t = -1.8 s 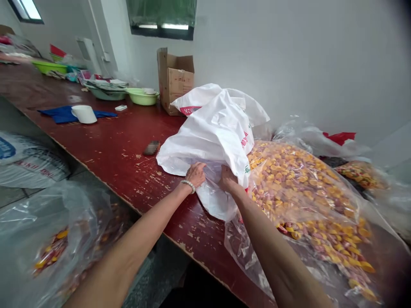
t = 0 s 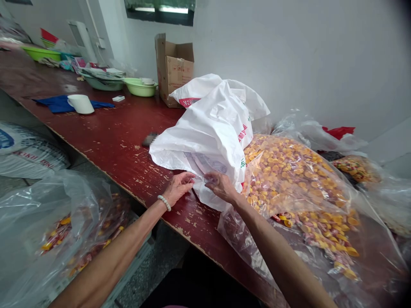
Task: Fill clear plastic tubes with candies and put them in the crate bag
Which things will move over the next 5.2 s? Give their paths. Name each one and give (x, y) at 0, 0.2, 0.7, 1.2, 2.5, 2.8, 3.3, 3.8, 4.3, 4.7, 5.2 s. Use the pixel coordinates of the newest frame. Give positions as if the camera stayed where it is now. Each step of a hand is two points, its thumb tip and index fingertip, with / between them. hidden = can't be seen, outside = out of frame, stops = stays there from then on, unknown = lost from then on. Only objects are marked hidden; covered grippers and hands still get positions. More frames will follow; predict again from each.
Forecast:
clear plastic tube: (200, 181) (200, 183) (194, 195) (189, 190) (183, 191) (188, 194) (193, 201) (196, 201) (200, 203) (210, 208) (215, 219)
left hand: (194, 184)/(196, 177) (199, 189)/(203, 175) (193, 198)/(199, 194) (197, 199)/(196, 182) (198, 199)/(189, 186) (201, 204)/(194, 190) (208, 213)/(200, 198) (207, 210)/(199, 193) (214, 214)/(205, 193) (222, 224)/(216, 198) (228, 236)/(219, 205)
right hand: (208, 185)/(203, 177) (200, 186)/(199, 177) (198, 190)/(191, 181) (177, 194)/(195, 175) (208, 189)/(210, 182) (214, 185)/(214, 181) (209, 179)/(208, 179) (210, 189)/(204, 184) (215, 198)/(207, 186) (227, 200)/(216, 190) (288, 223)/(277, 217)

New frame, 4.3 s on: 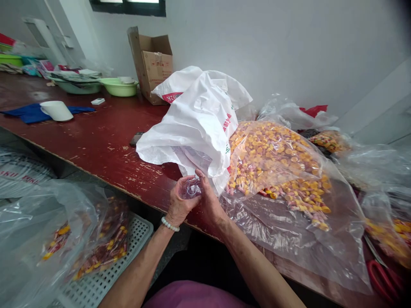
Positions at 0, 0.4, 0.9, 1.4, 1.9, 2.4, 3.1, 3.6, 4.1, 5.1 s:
clear plastic tube: (191, 187) (200, 191) (205, 199) (228, 216) (238, 222) (237, 226) (231, 216) (233, 216) (237, 221) (232, 218)
yellow-capped red candy: hidden hidden hidden (267, 195) (250, 216) (249, 222) (242, 212) (241, 211) (247, 215) (239, 208)
yellow-capped red candy: hidden hidden hidden hidden hidden hidden hidden hidden (260, 222) (240, 219)
left hand: (203, 195)/(194, 178) (212, 203)/(205, 181) (218, 211)/(209, 188) (241, 233)/(237, 207) (245, 241)/(244, 214) (242, 240)/(248, 222) (246, 235)/(238, 209) (246, 235)/(237, 208) (248, 240)/(243, 214) (240, 233)/(236, 209)
right hand: (203, 180)/(196, 172) (214, 181)/(205, 175) (269, 192)/(261, 190) (272, 191)/(265, 189) (252, 241)/(251, 212) (248, 250)/(247, 216) (297, 195)/(291, 195) (267, 199)/(268, 197) (268, 223)/(260, 217) (234, 239)/(239, 218)

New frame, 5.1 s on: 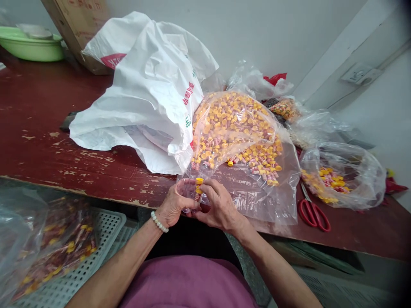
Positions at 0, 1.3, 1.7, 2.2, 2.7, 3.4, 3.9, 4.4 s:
yellow-capped red candy: (199, 192) (206, 198) (200, 189) (201, 191) hidden hidden hidden hidden
yellow-capped red candy: hidden hidden hidden (233, 160) (201, 189) (197, 190) (198, 193) hidden
yellow-capped red candy: hidden hidden hidden hidden hidden hidden (215, 176) (201, 188)
right hand: (194, 212)/(197, 191) (220, 192)/(204, 187) (228, 170)/(221, 165) (234, 164)/(232, 160) (208, 193)/(204, 178) (221, 172)/(217, 171) (219, 178)/(216, 173) (209, 186)/(194, 182)

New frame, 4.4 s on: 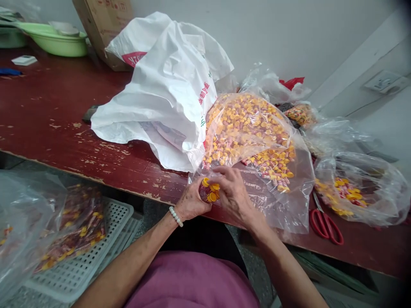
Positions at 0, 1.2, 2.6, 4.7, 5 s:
clear plastic tube: (208, 191) (204, 188) (177, 204) hidden outside
left hand: (209, 202)/(212, 184) (212, 198)/(209, 185) (183, 228)/(181, 211) unknown
right hand: (221, 186)/(207, 180) (215, 194)/(206, 185) (167, 232)/(158, 195) (150, 196)/(154, 191) (147, 194)/(148, 194)

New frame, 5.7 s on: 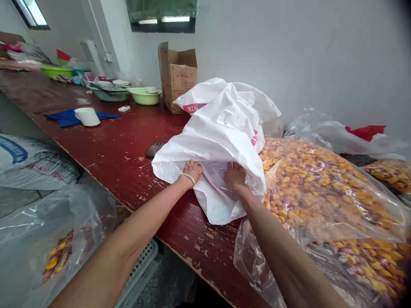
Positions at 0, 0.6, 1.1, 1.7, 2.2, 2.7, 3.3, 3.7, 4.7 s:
clear plastic tube: hidden hidden (226, 203) (241, 207) (221, 206) (233, 208) (219, 209) (216, 211) (209, 216)
left hand: (197, 172)/(201, 171) (210, 179)/(214, 179) (216, 197)/(221, 195) (224, 203)/(226, 201) (215, 215)/(221, 202) (197, 213)/(203, 202) (215, 218)/(215, 213) (225, 220)/(224, 213) (218, 221)/(216, 210)
right hand: (227, 173)/(226, 164) (224, 187)/(222, 178) (231, 215)/(228, 207) (238, 213)/(242, 204) (222, 214)/(219, 201) (230, 217)/(226, 204) (223, 219)/(218, 208) (228, 207)/(227, 198) (233, 213)/(229, 211)

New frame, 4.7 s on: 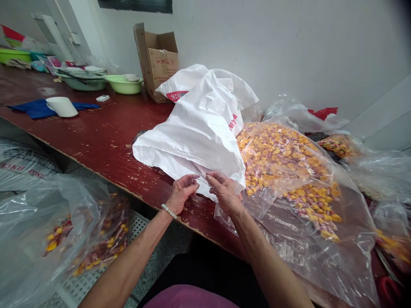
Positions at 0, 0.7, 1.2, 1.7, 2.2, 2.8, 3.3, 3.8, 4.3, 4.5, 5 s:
clear plastic tube: (191, 181) (192, 193) (188, 199) (188, 192) (190, 190) (186, 191) (190, 189) (191, 193) (198, 191) (202, 191) (205, 193)
left hand: (199, 183)/(198, 177) (197, 190)/(203, 181) (200, 199)/(203, 193) (199, 201)/(197, 185) (200, 200)/(198, 185) (198, 202)/(191, 186) (203, 199)/(193, 184) (203, 202)/(195, 183) (208, 198)/(201, 182) (217, 201)/(207, 183) (223, 206)/(209, 186)
right hand: (209, 175)/(208, 177) (207, 179)/(202, 169) (197, 201)/(186, 184) (218, 180)/(211, 181) (202, 182)/(203, 175) (226, 193)/(218, 190) (219, 205)/(205, 195) (204, 198)/(201, 191) (211, 200)/(208, 188) (215, 202)/(214, 191) (218, 208)/(218, 198)

